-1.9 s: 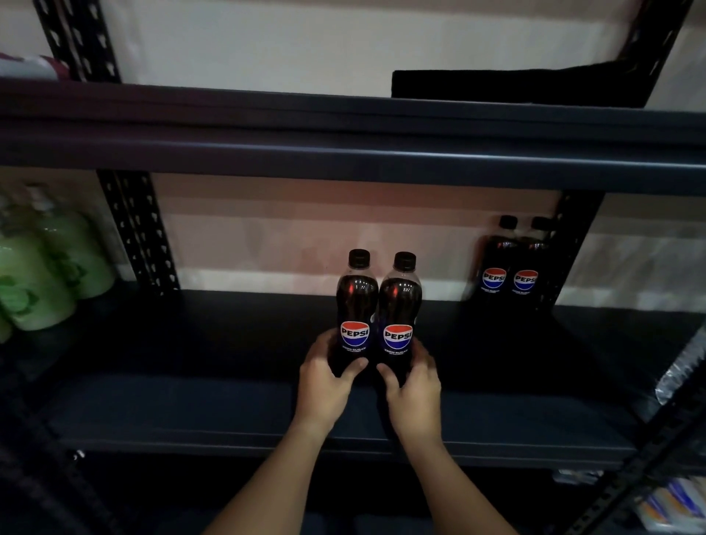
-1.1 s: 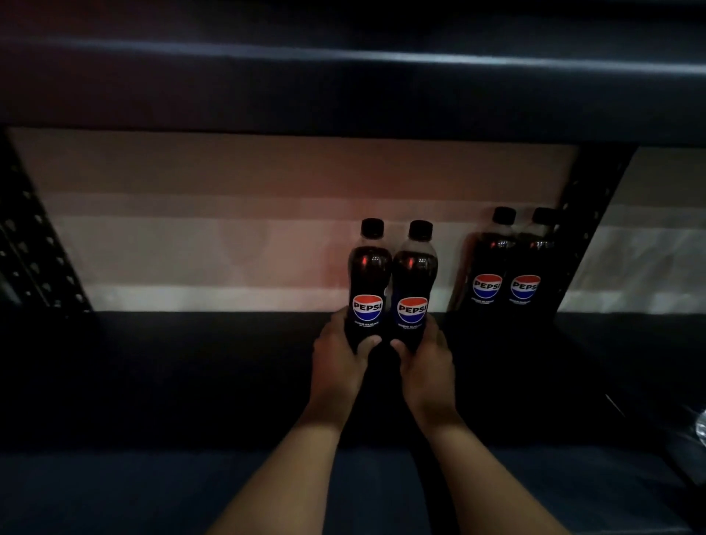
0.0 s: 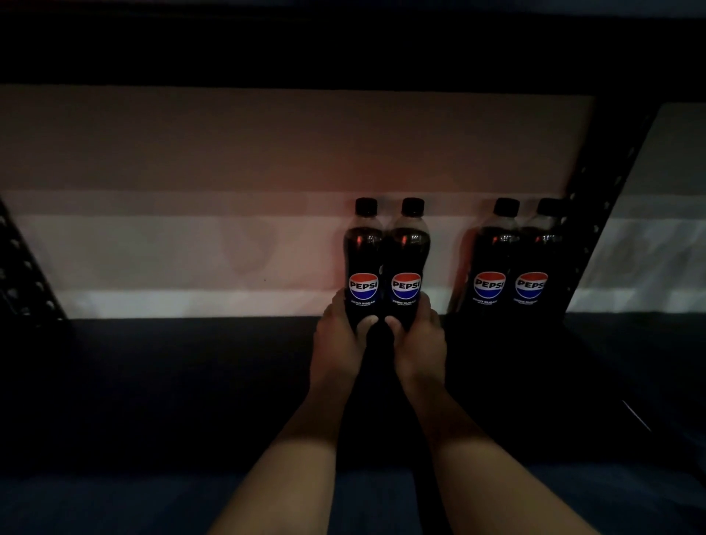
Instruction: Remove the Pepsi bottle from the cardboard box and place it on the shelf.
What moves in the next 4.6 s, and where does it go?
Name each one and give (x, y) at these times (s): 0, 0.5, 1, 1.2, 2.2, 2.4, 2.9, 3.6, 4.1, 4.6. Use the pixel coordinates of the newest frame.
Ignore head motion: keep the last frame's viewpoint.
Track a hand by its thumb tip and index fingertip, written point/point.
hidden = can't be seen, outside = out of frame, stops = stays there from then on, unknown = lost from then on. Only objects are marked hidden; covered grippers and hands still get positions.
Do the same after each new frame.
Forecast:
left hand: (371, 316)/(353, 287) (371, 317)/(354, 286) (372, 321)/(353, 286) (371, 320)/(354, 286) (367, 398)/(355, 365) (354, 495)/(360, 462) outside outside outside outside
right hand: (391, 317)/(416, 295) (391, 318)/(416, 294) (389, 320)/(418, 293) (391, 324)/(417, 294) (386, 401)/(407, 351) (369, 505)/(381, 452) outside outside outside outside

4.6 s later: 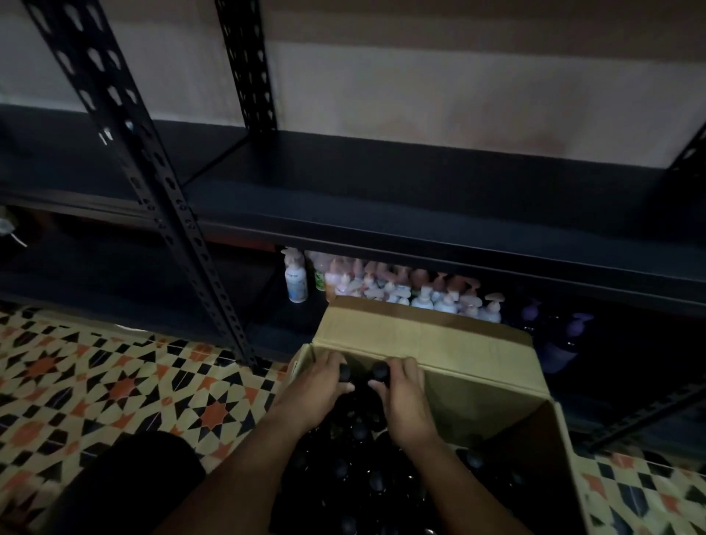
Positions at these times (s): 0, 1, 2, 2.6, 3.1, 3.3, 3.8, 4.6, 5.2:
Pepsi bottle: (343, 399) (393, 402) hidden hidden hidden hidden outside outside outside
Pepsi bottle: (375, 399) (458, 418) hidden hidden hidden hidden hidden outside outside
left hand: (353, 383)/(344, 365) (435, 312)/(426, 313) unknown
right hand: (371, 379)/(381, 370) (470, 314)/(465, 299) unknown

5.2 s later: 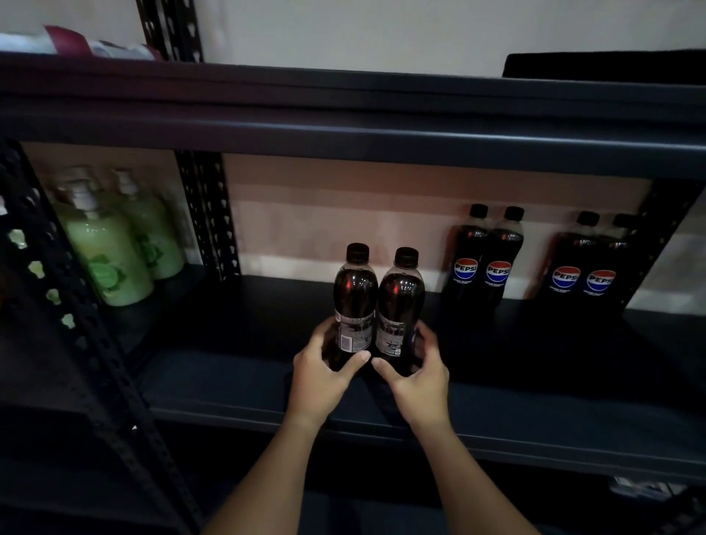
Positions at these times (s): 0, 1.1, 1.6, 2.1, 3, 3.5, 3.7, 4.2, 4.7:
Pepsi bottle: (354, 309) (355, 307) (355, 307) (354, 308) (353, 309) (351, 309) (348, 299) (354, 264) (355, 251)
Pepsi bottle: (398, 312) (399, 310) (401, 311) (399, 311) (398, 313) (396, 312) (390, 304) (390, 267) (389, 254)
left hand: (365, 357)/(344, 317) (361, 351)/(341, 315) (362, 351)/(342, 318) (363, 356)/(342, 320) (364, 353)/(341, 314) (364, 355)/(336, 314) (360, 342)/(336, 304) (360, 297)/(344, 275) (360, 283)/(343, 264)
right hand: (374, 363)/(407, 321) (374, 363)/(406, 327) (377, 366)/(406, 327) (380, 366)/(407, 326) (375, 369)/(407, 325) (371, 368)/(405, 324) (366, 358)/(394, 317) (368, 308)/(391, 280) (371, 297)/(390, 270)

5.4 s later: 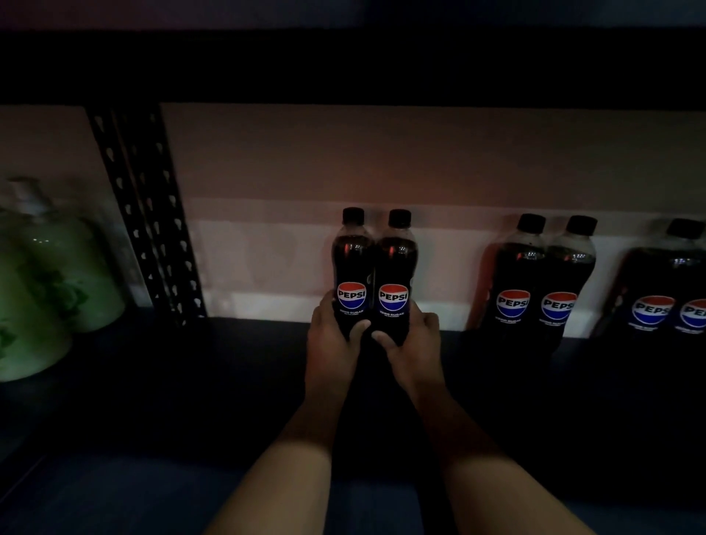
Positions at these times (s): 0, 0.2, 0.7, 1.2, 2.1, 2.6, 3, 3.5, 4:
left hand: (365, 321)/(338, 291) (365, 321)/(340, 290) (363, 323)/(339, 288) (354, 355)/(338, 326) outside outside outside outside outside
right hand: (377, 334)/(405, 297) (378, 333)/(406, 296) (378, 331)/(409, 298) (380, 359)/(412, 337) outside outside outside outside outside

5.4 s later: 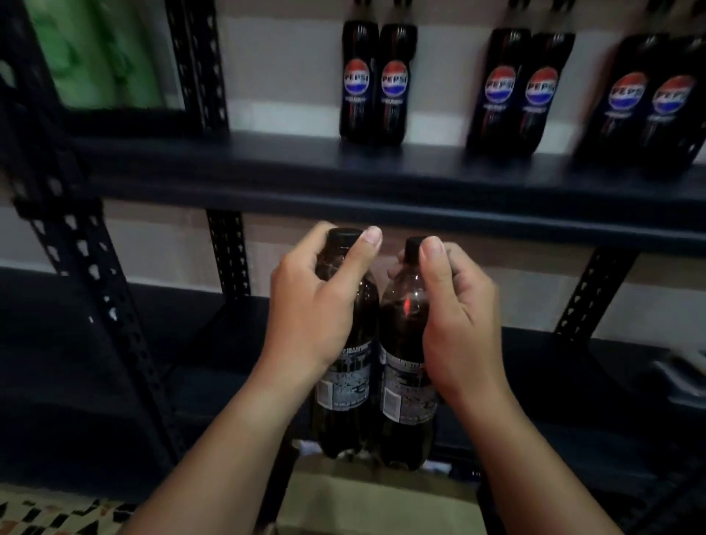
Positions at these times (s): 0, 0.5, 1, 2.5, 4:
Pepsi bottle: (345, 344) outside outside outside outside
Pepsi bottle: (408, 353) outside outside outside (425, 9)
left hand: (373, 228)/(362, 263) outside outside (382, 111)/(350, 61) (379, 97)/(345, 76)
right hand: (433, 241)/(406, 273) outside outside (383, 119)/(438, 65) (385, 120)/(436, 90)

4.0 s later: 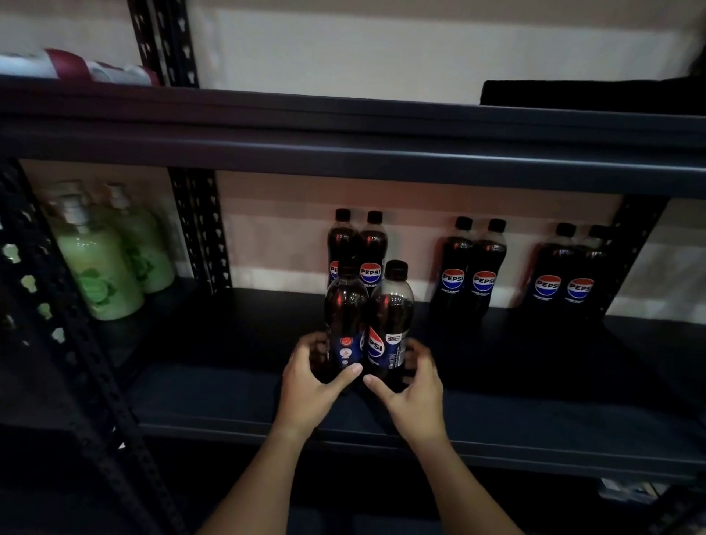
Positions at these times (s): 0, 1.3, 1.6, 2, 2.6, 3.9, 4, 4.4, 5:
Pepsi bottle: (346, 324) (346, 324) (345, 324) (345, 322) (320, 312) (236, 254) stops
Pepsi bottle: (389, 327) (389, 326) (389, 326) (389, 326) (363, 317) (269, 256) stops
left hand: (359, 368)/(334, 339) (356, 371)/(334, 337) (359, 369)/(332, 336) (358, 367)/(332, 331) (336, 356)/(312, 326) (246, 284)/(227, 273) (247, 283)/(227, 273) (240, 287)/(229, 268) (242, 285)/(223, 262)
right hand: (365, 379)/(401, 339) (368, 381)/(399, 341) (363, 380)/(398, 340) (362, 379)/(399, 340) (340, 366)/(372, 327) (257, 295)/(279, 271) (256, 294)/(279, 271) stops

